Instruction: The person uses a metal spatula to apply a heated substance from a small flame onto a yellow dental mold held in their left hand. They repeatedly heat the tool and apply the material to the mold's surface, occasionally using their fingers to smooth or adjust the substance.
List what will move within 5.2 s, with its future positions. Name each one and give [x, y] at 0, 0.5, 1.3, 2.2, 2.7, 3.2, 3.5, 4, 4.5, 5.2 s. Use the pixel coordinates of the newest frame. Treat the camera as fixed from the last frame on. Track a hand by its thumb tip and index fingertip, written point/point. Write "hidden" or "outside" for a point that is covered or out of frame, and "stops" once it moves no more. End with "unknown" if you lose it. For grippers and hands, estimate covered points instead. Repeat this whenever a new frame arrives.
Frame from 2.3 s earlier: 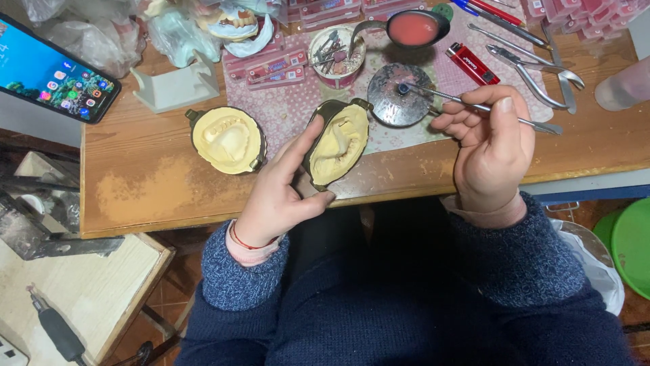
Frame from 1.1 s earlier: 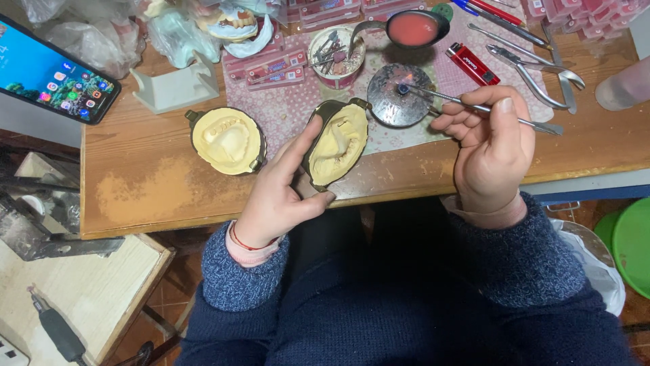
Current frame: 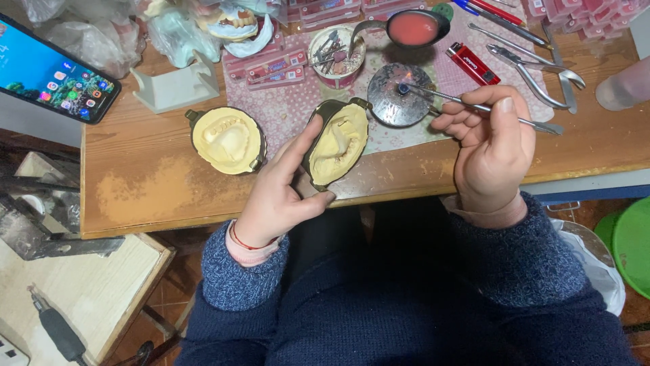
thin metal wax spatula: [483, 108] [483, 108] [483, 107] [483, 107] [482, 106] [418, 178] [405, 181] [404, 180] [390, 175] [388, 151]
right hand: [513, 96]/[473, 101] [513, 96]/[472, 102] [512, 97]/[472, 101] [513, 96]/[472, 100] [512, 94]/[473, 99] [431, 180]/[410, 172] [413, 180]/[395, 175] [407, 173]/[393, 178] [368, 163]/[373, 174] [363, 141]/[358, 153]

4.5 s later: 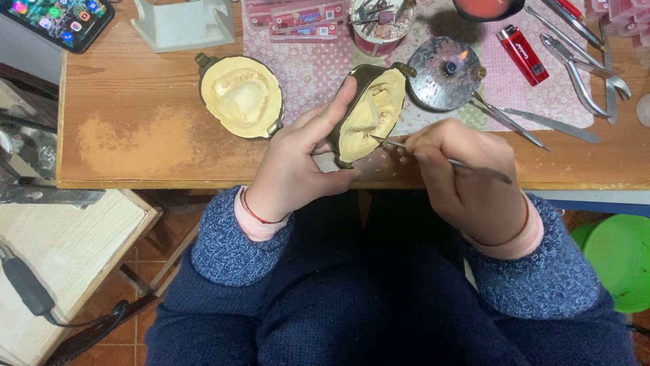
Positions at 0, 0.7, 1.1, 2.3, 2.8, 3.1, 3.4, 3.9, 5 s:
thin metal wax spatula: [442, 159] [437, 132] [435, 150] [441, 104] [443, 156] [455, 166] [449, 163] [467, 167] [547, 93]
left hand: [351, 173]/[353, 79] [352, 173]/[351, 81] [354, 170]/[350, 75] [351, 166]/[346, 71] [346, 172]/[351, 83] [346, 172]/[355, 84] [342, 173]/[354, 84] [340, 171]/[351, 85] [357, 177]/[333, 68]
right hand: [419, 143]/[420, 156] [412, 117]/[400, 131] [421, 143]/[400, 142] [411, 91]/[420, 121] [436, 155]/[411, 148] [446, 161]/[420, 154] [438, 157]/[413, 152] [458, 160]/[432, 160] [561, 79]/[529, 83]

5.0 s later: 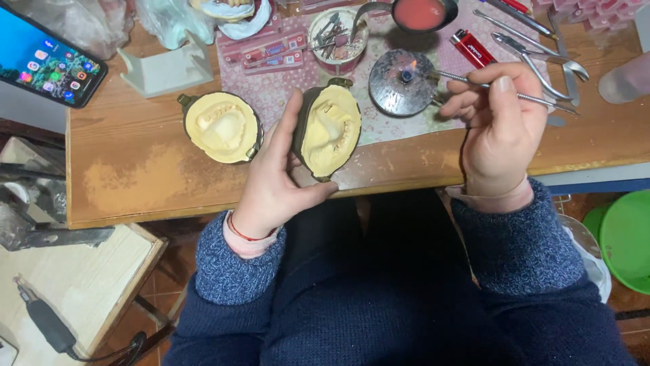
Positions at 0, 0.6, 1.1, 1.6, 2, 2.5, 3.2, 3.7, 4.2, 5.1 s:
right hand: [507, 76]/[481, 82] [517, 85]/[479, 88] [518, 86]/[480, 89] [520, 87]/[483, 88] [519, 87]/[482, 88] [517, 87]/[482, 88] [519, 87]/[482, 89] [520, 83]/[482, 91] [519, 84]/[480, 90] [514, 83]/[477, 90]

